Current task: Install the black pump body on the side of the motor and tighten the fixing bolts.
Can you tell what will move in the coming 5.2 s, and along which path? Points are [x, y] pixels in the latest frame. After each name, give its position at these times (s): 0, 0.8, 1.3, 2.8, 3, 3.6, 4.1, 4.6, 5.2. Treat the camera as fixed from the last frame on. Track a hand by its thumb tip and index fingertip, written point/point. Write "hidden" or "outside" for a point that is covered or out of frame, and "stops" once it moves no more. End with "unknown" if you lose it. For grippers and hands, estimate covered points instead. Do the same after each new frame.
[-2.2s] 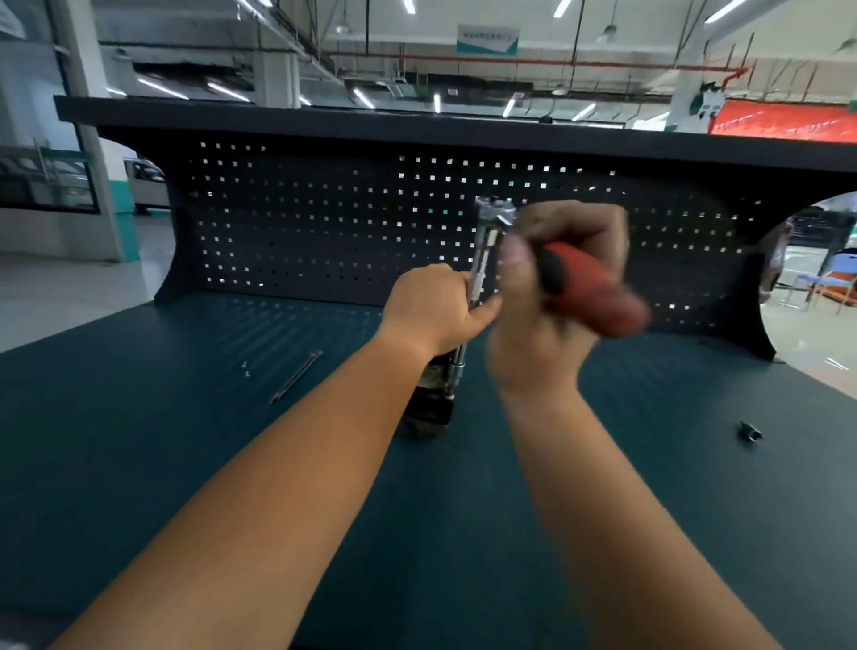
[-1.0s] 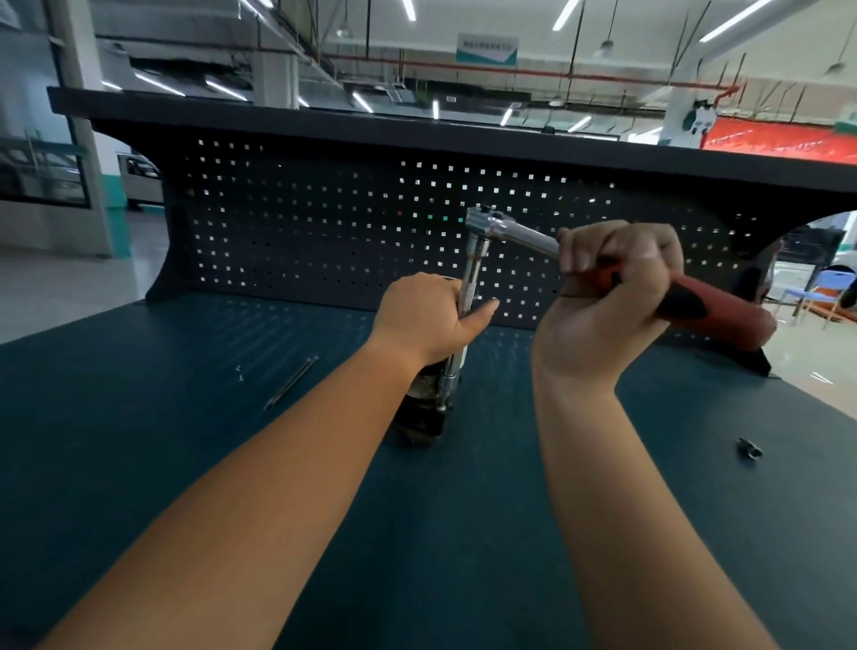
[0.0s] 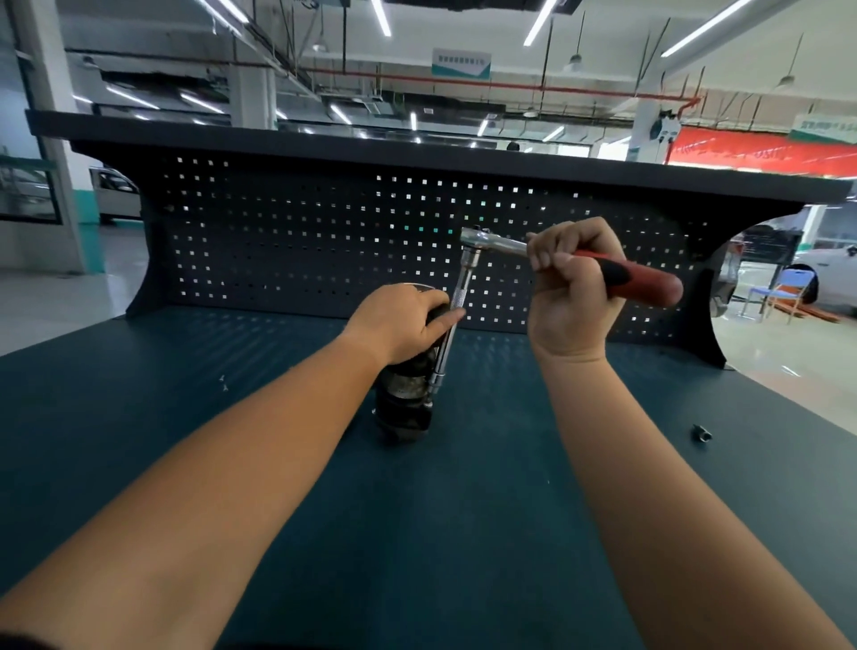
red-handled ratchet wrench: [569, 264] [480, 305] [507, 292] [511, 285] [555, 271] [559, 285] [492, 304] [555, 315] [685, 457]
chrome extension bar: [454, 308] [435, 315] [428, 310] [430, 308] [435, 311] [438, 316] [430, 312] [449, 319] [594, 368]
small chrome bit socket: [435, 383] [418, 384] [413, 375] [414, 380] [424, 383] [428, 386] [421, 378] [437, 385] [520, 364]
left hand: [463, 307]/[445, 299] [448, 323]/[424, 319] [447, 320]/[429, 328] [451, 312]/[432, 313] [454, 315]/[440, 310] [455, 319]/[432, 322] [450, 315]/[425, 327] [476, 346]/[435, 299] [441, 333]/[427, 292]
right hand: [554, 251]/[562, 249] [454, 274]/[464, 285] [499, 262]/[497, 282] [493, 247]/[491, 270] [595, 241]/[586, 263] [589, 253]/[583, 275] [464, 325]/[487, 284] [501, 285]/[494, 275] [657, 388]/[673, 407]

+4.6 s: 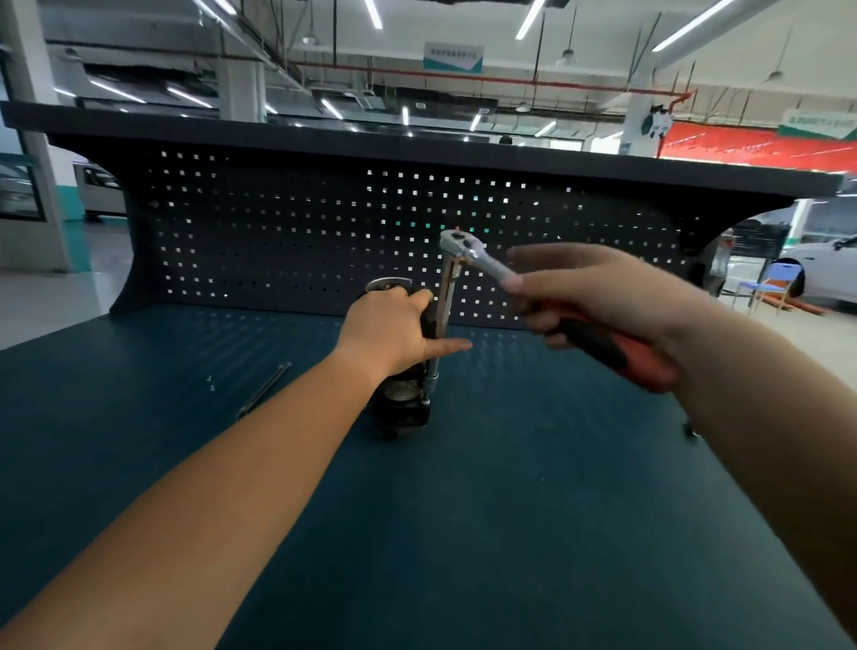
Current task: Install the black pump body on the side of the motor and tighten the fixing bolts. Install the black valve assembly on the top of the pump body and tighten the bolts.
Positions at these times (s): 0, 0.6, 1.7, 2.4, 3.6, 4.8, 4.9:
red-handled ratchet wrench: [552, 311] [683, 454] [643, 486] stops
chrome extension bar: [442, 316] [591, 365] [551, 430] stops
small chrome bit socket: [430, 386] [515, 361] [494, 420] hidden hidden hidden hidden
silver motor with black pump body: [400, 367] [394, 368] [391, 371] [435, 427] [440, 486] [452, 494] [447, 485]
left hand: [470, 343]/[427, 296] [434, 330]/[420, 289] [430, 355]/[415, 315] [474, 439]/[455, 379] [343, 439]/[353, 413] [403, 456]/[406, 433] [399, 446]/[402, 418]
right hand: [496, 280]/[488, 270] [653, 385]/[670, 403] [370, 418]/[440, 323] [381, 539]/[466, 372] [437, 572]/[365, 467] [477, 542]/[459, 462] [477, 532]/[459, 443]

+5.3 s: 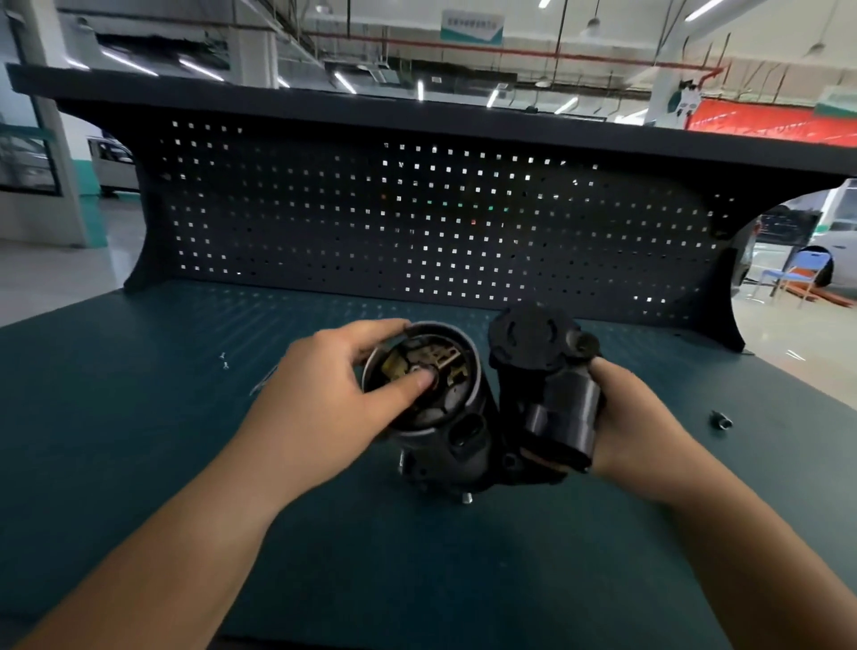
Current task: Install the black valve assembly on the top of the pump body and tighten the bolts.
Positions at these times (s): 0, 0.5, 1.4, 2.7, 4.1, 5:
silver motor with black pump body: [485, 405] [487, 385] [498, 391] [428, 390] [441, 411] [496, 409]
left hand: [429, 375]/[419, 317] [418, 289]/[435, 269] [493, 342]/[473, 322] [466, 483]/[402, 369] [427, 436]/[370, 340] [496, 432]/[408, 327]
right hand: [525, 452]/[512, 393] [509, 372]/[526, 333] [523, 360]/[544, 339] [393, 409]/[438, 348] [479, 405]/[470, 365] [528, 425]/[536, 374]

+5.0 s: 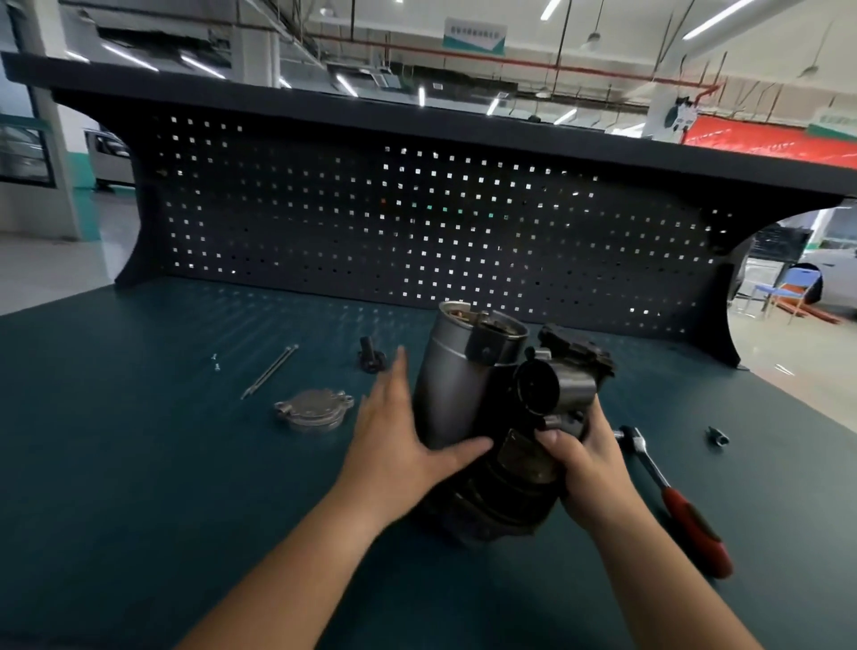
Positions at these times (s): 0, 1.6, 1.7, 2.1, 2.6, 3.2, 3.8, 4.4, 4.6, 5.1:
silver motor with black pump body: [495, 422] hidden hidden hidden [393, 502] stops
small black valve assembly: [371, 357] [371, 357] hidden hidden hidden [500, 401] [487, 449] [494, 488] [509, 508] [507, 515]

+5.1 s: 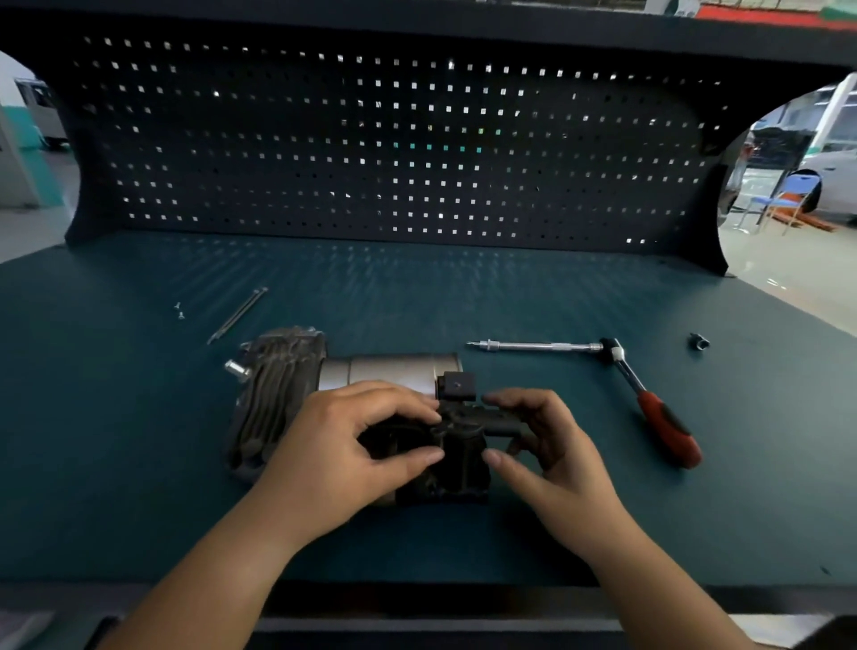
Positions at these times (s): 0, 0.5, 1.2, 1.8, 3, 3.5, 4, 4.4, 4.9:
silver motor with black pump body: [359, 422] [359, 422] [359, 422] [362, 428] [462, 418] [447, 417] [426, 429] stops
small black valve assembly: [471, 426] [471, 423] [472, 420] [477, 422] [451, 311] [358, 330] [317, 345] stops
left hand: [448, 457]/[444, 415] [438, 440]/[439, 426] [430, 441]/[438, 424] [297, 355]/[307, 330] unknown
right hand: [479, 450]/[489, 401] [482, 445]/[475, 408] [488, 452]/[471, 412] [440, 510]/[465, 442] [424, 322]/[456, 351] [369, 394]/[385, 334] [333, 345]/[336, 289] [325, 370]/[313, 327] [357, 317]/[377, 278]

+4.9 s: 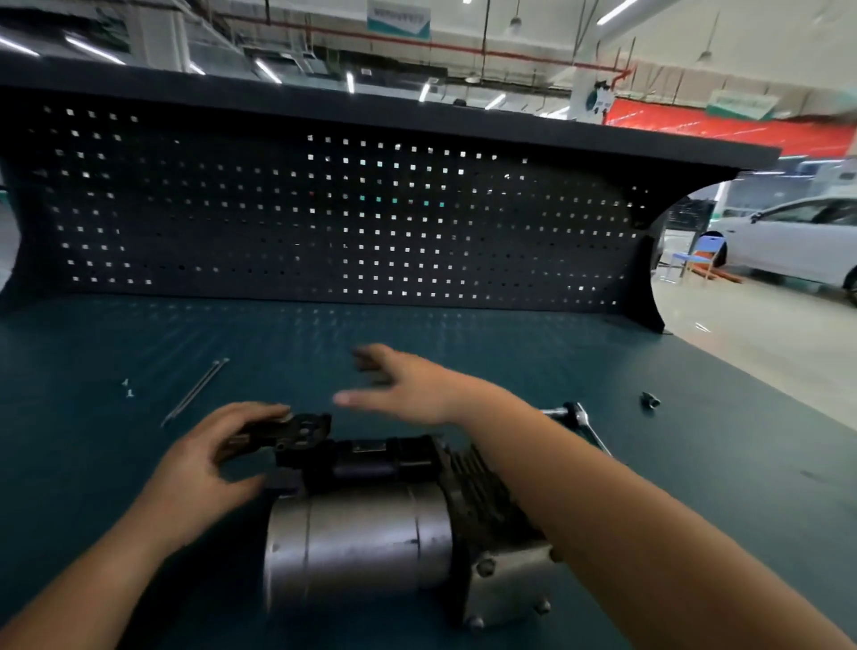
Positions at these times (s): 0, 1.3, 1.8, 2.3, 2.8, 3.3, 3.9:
red-handled ratchet wrench: [599, 442] hidden hidden hidden [604, 455] [665, 444] [677, 462]
chrome extension bar: [549, 413] hidden hidden hidden [445, 458] [515, 399] [579, 402]
small black valve assembly: [289, 434] [296, 453] stops

